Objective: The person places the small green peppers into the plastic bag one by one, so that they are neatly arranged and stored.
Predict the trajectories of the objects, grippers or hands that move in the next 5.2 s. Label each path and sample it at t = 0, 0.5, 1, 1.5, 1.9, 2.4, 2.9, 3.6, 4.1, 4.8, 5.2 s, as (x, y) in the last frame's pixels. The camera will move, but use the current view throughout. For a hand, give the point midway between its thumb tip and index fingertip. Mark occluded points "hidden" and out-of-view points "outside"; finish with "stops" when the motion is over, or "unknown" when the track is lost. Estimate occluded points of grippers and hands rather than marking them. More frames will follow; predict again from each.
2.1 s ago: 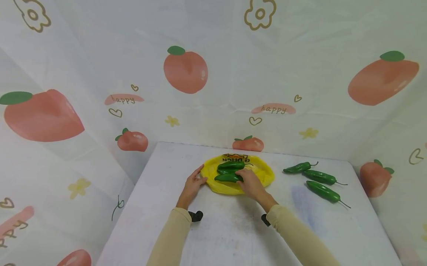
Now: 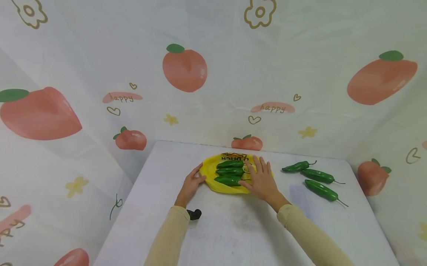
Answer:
right hand: (241, 172) (252, 171) (261, 172) (270, 174) (279, 175) (286, 177) (295, 178) (310, 181) (318, 186) (322, 190) (322, 192)

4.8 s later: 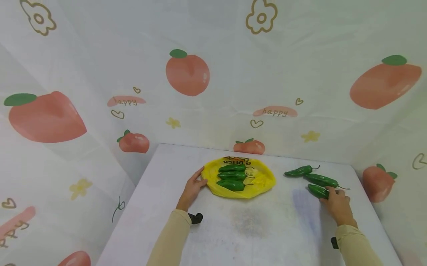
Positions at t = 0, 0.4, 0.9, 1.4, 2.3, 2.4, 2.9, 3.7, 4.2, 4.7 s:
large green pepper: (322, 193) (322, 194) (320, 189) (314, 182) (296, 177) (294, 176) (284, 175) (265, 175) (252, 172) (241, 170)
right hand: (326, 195) (325, 197) (324, 191) (316, 183) (298, 177) (296, 177) (285, 176) (266, 176) (254, 174) (245, 172)

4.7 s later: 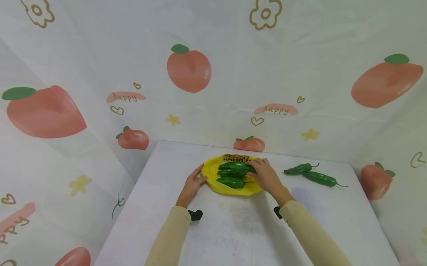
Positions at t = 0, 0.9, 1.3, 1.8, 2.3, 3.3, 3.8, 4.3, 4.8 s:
large green pepper: (243, 168) (234, 166) stops
right hand: (245, 170) (234, 167) (232, 168) (232, 169) (231, 169) (235, 164) (244, 163) (251, 162) (260, 163)

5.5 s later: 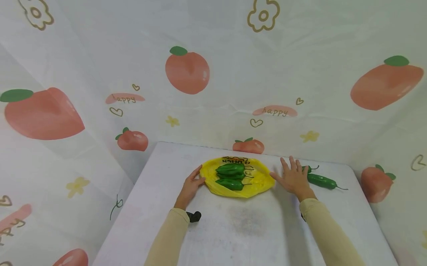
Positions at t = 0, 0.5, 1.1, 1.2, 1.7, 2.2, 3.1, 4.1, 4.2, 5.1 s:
crooked green pepper: (303, 169) (303, 169) (303, 169) (303, 169) (303, 169) (296, 171) (296, 166) (289, 163) (288, 163) (276, 163)

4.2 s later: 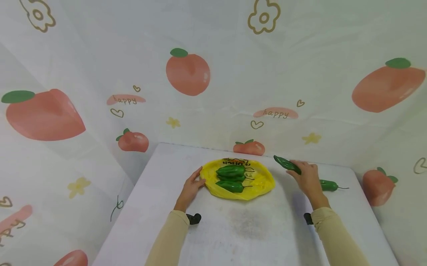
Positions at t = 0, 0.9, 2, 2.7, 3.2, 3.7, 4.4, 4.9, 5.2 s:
crooked green pepper: (288, 165) (277, 164) (257, 170) (243, 175) (234, 178) (230, 179) (229, 179) (231, 180) (233, 180)
right hand: (289, 167) (279, 167) (259, 172) (244, 177) (236, 180) (231, 181) stops

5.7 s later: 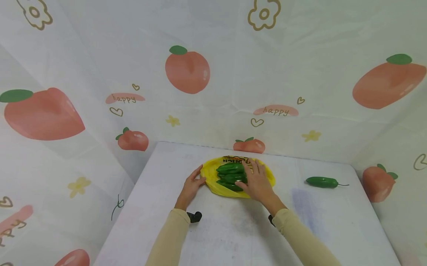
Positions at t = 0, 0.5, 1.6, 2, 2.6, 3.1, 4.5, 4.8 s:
right hand: (238, 173) (247, 173) unknown

